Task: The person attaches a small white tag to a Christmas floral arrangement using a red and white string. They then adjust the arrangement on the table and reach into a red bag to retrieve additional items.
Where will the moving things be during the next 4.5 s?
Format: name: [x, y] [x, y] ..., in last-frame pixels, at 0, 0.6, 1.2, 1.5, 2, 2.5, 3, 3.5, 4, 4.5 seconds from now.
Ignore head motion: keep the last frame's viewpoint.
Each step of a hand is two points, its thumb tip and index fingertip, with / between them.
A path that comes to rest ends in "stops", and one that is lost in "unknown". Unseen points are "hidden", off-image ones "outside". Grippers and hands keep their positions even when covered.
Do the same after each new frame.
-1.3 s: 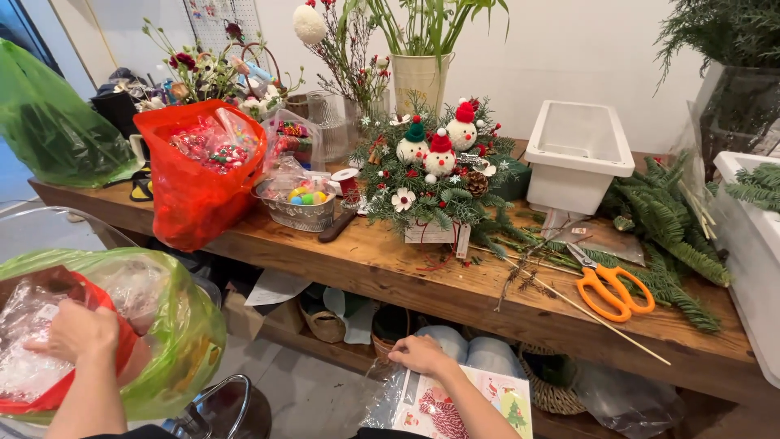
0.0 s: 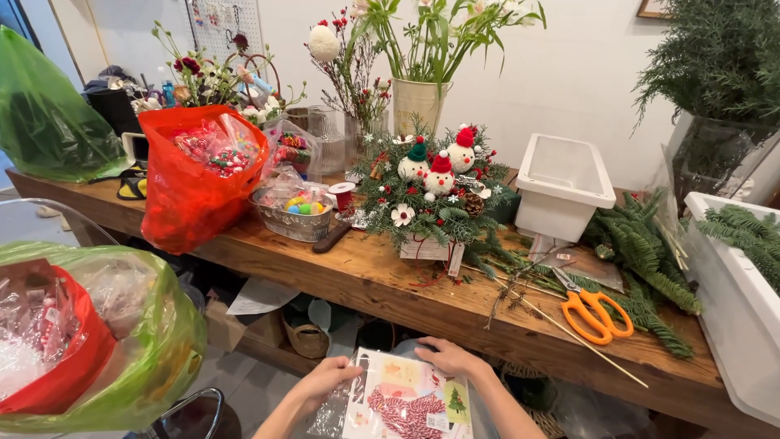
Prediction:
clear plastic packet of Christmas cards and red-white string: [408, 405] [344, 365] [248, 240] [214, 225] outside outside [4, 290] outside outside [4, 294]
left hand: [363, 370]/[351, 376] [303, 344]/[315, 340] [192, 253]/[195, 252] [162, 245]/[159, 240] outside outside outside outside outside [56, 319]/outside
right hand: [416, 347]/[419, 342] [427, 342]/[435, 343] [424, 350]/[437, 356] [423, 349]/[435, 354] [421, 350]/[432, 358] [420, 350]/[432, 350] [420, 347]/[432, 347] [421, 346]/[431, 344] [418, 347]/[429, 355] [413, 351]/[423, 352]

